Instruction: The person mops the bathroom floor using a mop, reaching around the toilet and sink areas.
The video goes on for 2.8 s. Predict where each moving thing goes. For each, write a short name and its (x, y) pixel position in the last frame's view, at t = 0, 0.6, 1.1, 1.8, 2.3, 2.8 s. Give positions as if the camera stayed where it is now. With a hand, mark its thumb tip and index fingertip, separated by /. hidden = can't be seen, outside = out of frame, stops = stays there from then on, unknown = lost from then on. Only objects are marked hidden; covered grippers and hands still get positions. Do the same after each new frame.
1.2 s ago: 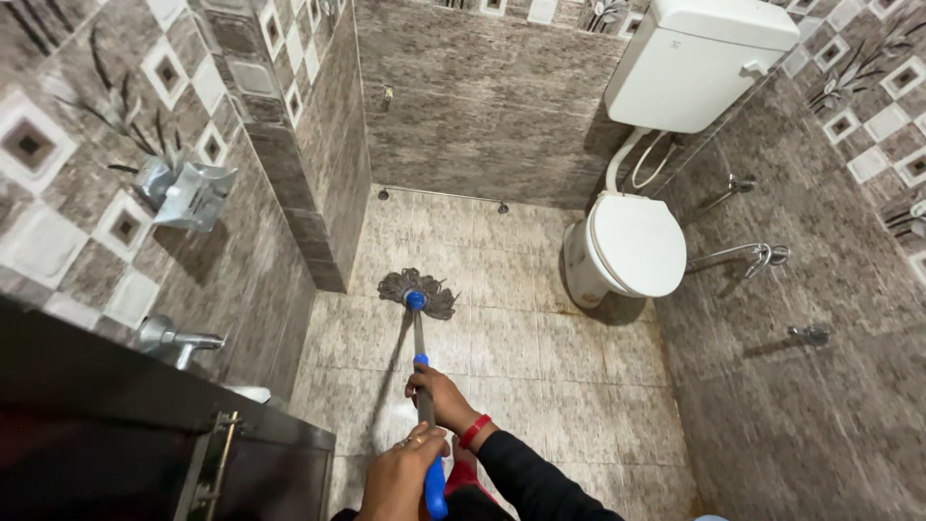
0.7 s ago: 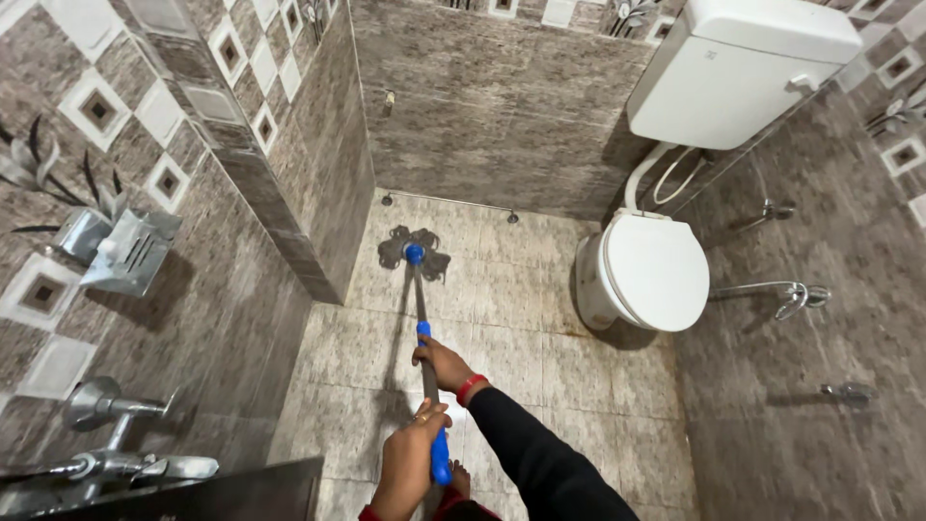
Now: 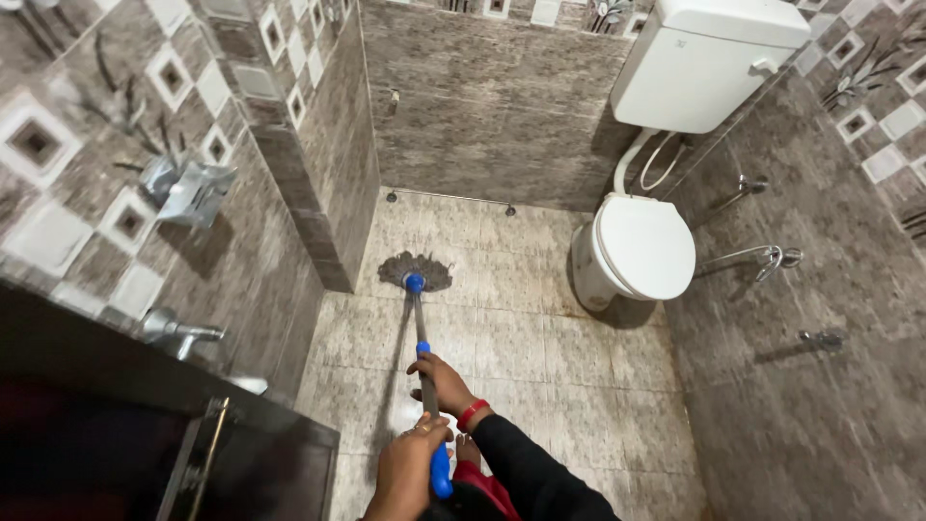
mop with blue and steel handle: (421, 336) (429, 336) (432, 287) (416, 353) (413, 333) (426, 282)
left hand: (436, 450)/(448, 436) (468, 444)/(471, 420) (470, 377)/(473, 367) (455, 469)/(452, 450) (445, 426)/(440, 419) (467, 366)/(471, 352)
right hand: (416, 393)/(411, 372) (436, 368)/(426, 371) (440, 332)/(430, 322) (418, 395)/(413, 381) (419, 366)/(412, 364) (437, 321)/(428, 313)

